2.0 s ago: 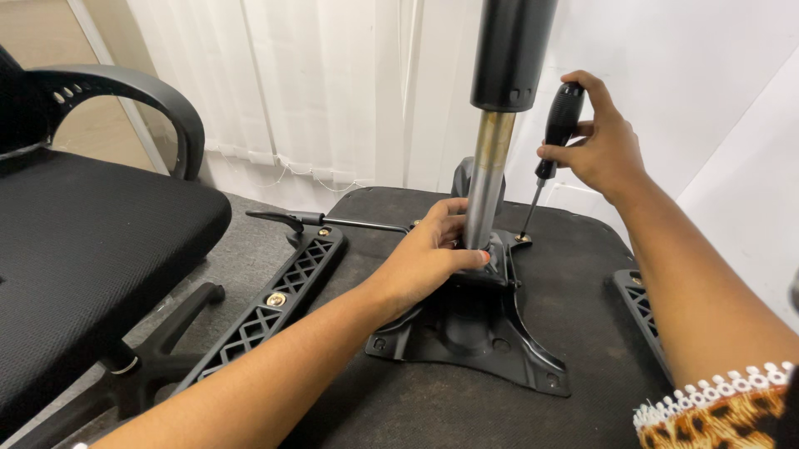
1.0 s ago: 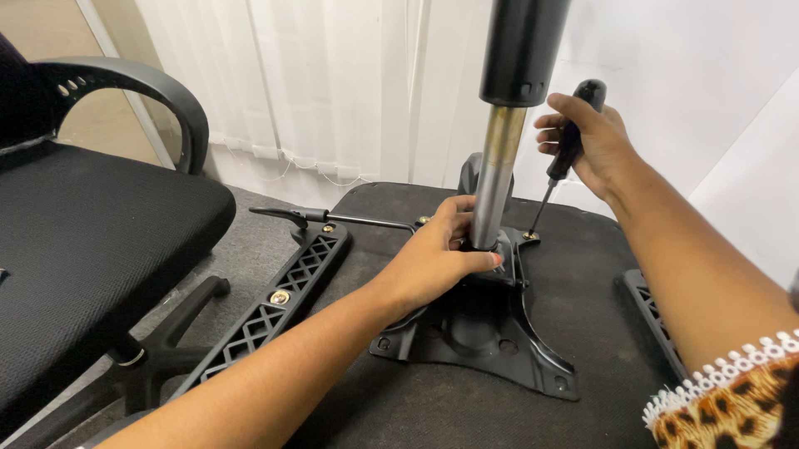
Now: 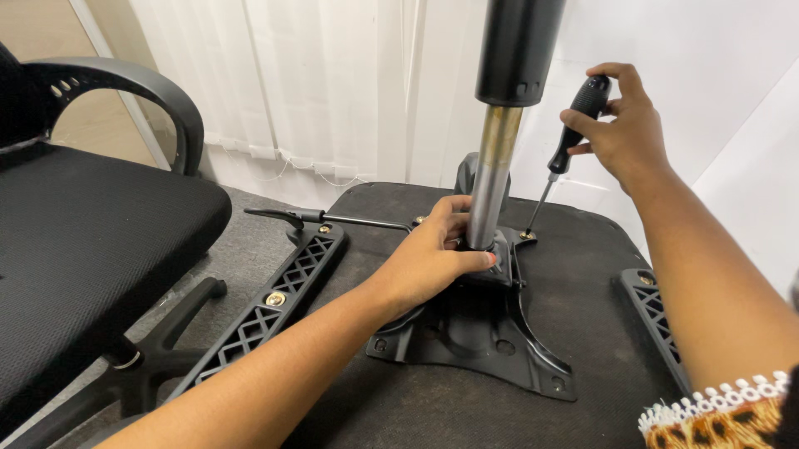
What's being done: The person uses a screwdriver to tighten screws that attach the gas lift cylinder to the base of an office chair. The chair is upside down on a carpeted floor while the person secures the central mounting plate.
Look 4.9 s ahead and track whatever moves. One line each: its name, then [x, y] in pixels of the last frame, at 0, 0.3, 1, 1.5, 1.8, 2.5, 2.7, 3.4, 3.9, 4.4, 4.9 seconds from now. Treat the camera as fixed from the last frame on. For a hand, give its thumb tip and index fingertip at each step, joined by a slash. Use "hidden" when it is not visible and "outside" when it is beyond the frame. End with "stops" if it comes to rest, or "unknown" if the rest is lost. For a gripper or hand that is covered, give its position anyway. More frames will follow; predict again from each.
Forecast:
right hand: [564, 119]/[591, 76] [546, 112]/[573, 79] [589, 106]/[600, 72] [572, 114]/[593, 76] [582, 105]/[599, 87] [558, 107]/[569, 76] [550, 111]/[577, 82] [567, 103]/[577, 78] [582, 111]/[608, 73] [572, 110]/[598, 86] [575, 106]/[606, 86]

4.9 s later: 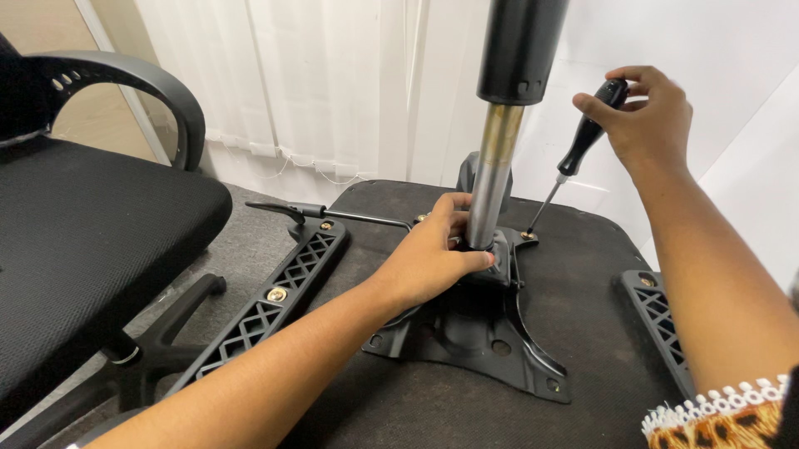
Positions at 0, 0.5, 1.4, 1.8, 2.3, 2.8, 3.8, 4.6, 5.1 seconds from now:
black-handled screwdriver: [582, 142] [575, 143] [559, 138] [560, 139] [569, 140] [578, 144] [569, 141] stops
left hand: [491, 259]/[474, 201] [481, 231]/[481, 201] stops
right hand: [579, 106]/[610, 87] [590, 103]/[596, 77] [541, 111]/[581, 72] [565, 117]/[577, 72] [569, 110]/[586, 78] [571, 103]/[603, 82] [568, 115]/[602, 70] [565, 107]/[597, 78] [549, 118]/[602, 81]

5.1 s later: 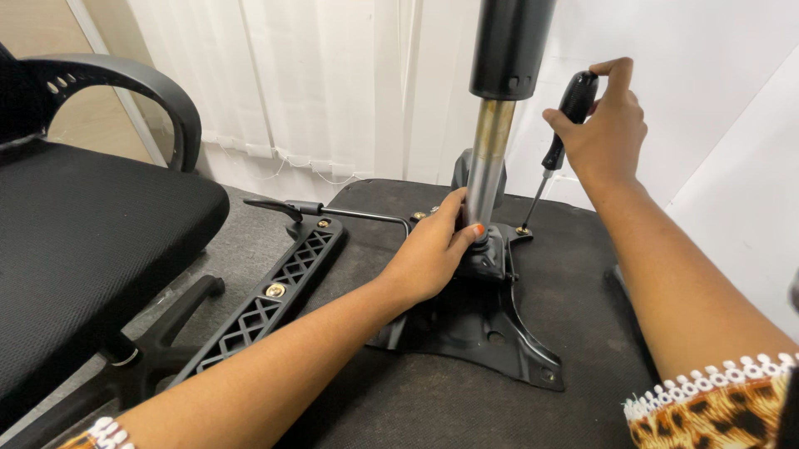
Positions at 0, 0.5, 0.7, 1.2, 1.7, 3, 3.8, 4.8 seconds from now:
black-handled screwdriver: [562, 137] [548, 136] [554, 138] [553, 136] [556, 138] [567, 142] [572, 145] [543, 139]
left hand: [480, 227]/[471, 193] [478, 227]/[471, 193] [479, 227]/[471, 193] [479, 228]/[472, 194] [478, 229]/[471, 193] [474, 227]/[466, 194] [475, 242]/[471, 194] [476, 248]/[471, 193]
right hand: [544, 114]/[596, 76] [545, 116]/[576, 74] [532, 109]/[584, 74] [552, 113]/[573, 62] [561, 101]/[571, 76] [565, 106]/[592, 80] [556, 116]/[610, 82] [535, 107]/[551, 76]

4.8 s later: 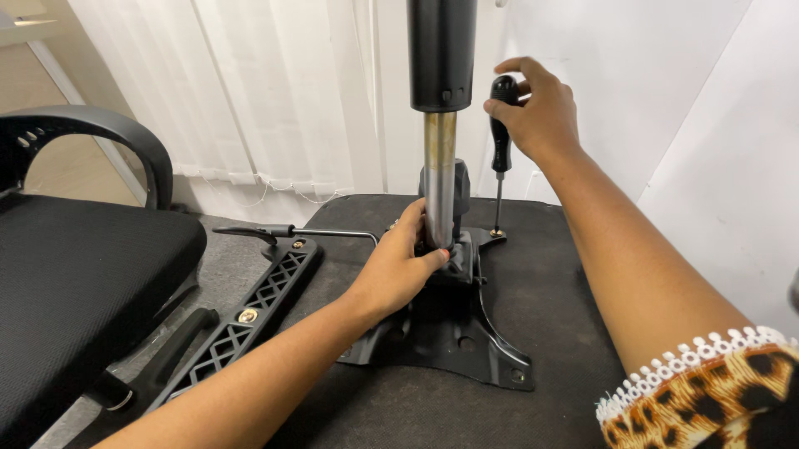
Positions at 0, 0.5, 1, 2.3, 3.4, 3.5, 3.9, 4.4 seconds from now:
black-handled screwdriver: [502, 140] [524, 141] [515, 144] [520, 143] [528, 151] [532, 150] [536, 151] [512, 140]
right hand: [490, 110]/[502, 78] [507, 108]/[532, 85] [516, 120]/[536, 70] [510, 113]/[530, 82] [511, 117]/[533, 120] [521, 119]/[539, 120] [531, 123]/[534, 117] [503, 112]/[523, 76]

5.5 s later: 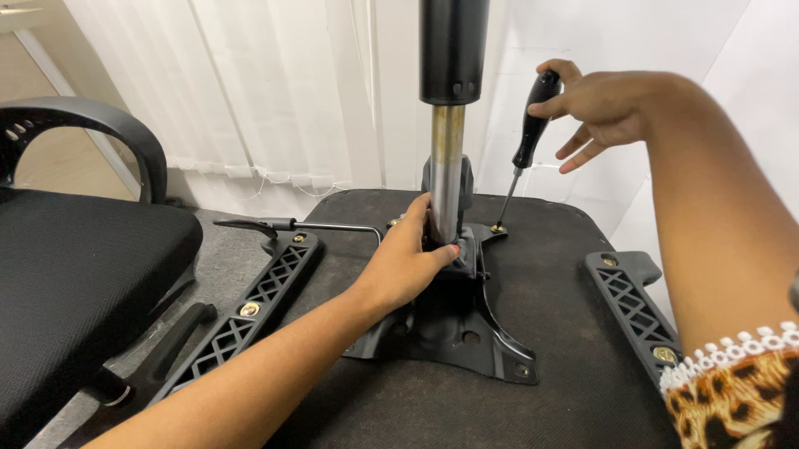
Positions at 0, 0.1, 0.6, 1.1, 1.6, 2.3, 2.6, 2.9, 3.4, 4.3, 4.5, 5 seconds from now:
black-handled screwdriver: [531, 136] [529, 136] [526, 139] [547, 140] [540, 139] [530, 137] [511, 136] [517, 137] [526, 136] [531, 138] [518, 137] [528, 138]
right hand: [530, 111]/[546, 68] [527, 114]/[541, 67] [508, 99]/[534, 79] [552, 111]/[580, 74] [533, 96]/[566, 79] [521, 98]/[546, 78] [513, 98]/[529, 62] [505, 95]/[529, 79] [535, 88]/[534, 68] [518, 101]/[544, 78] [508, 104]/[524, 74] [514, 101]/[544, 76]

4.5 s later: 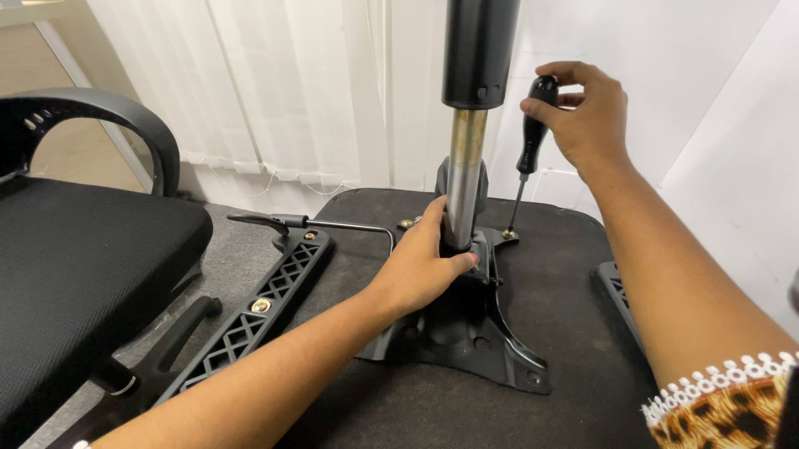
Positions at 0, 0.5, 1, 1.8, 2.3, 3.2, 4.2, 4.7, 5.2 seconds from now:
right hand: [523, 108]/[540, 78] [529, 105]/[561, 80] [550, 99]/[559, 71] [547, 104]/[554, 74] [543, 100]/[557, 70] [536, 100]/[540, 64] [521, 101]/[529, 101] [533, 97]/[534, 103] [566, 90]/[549, 81]

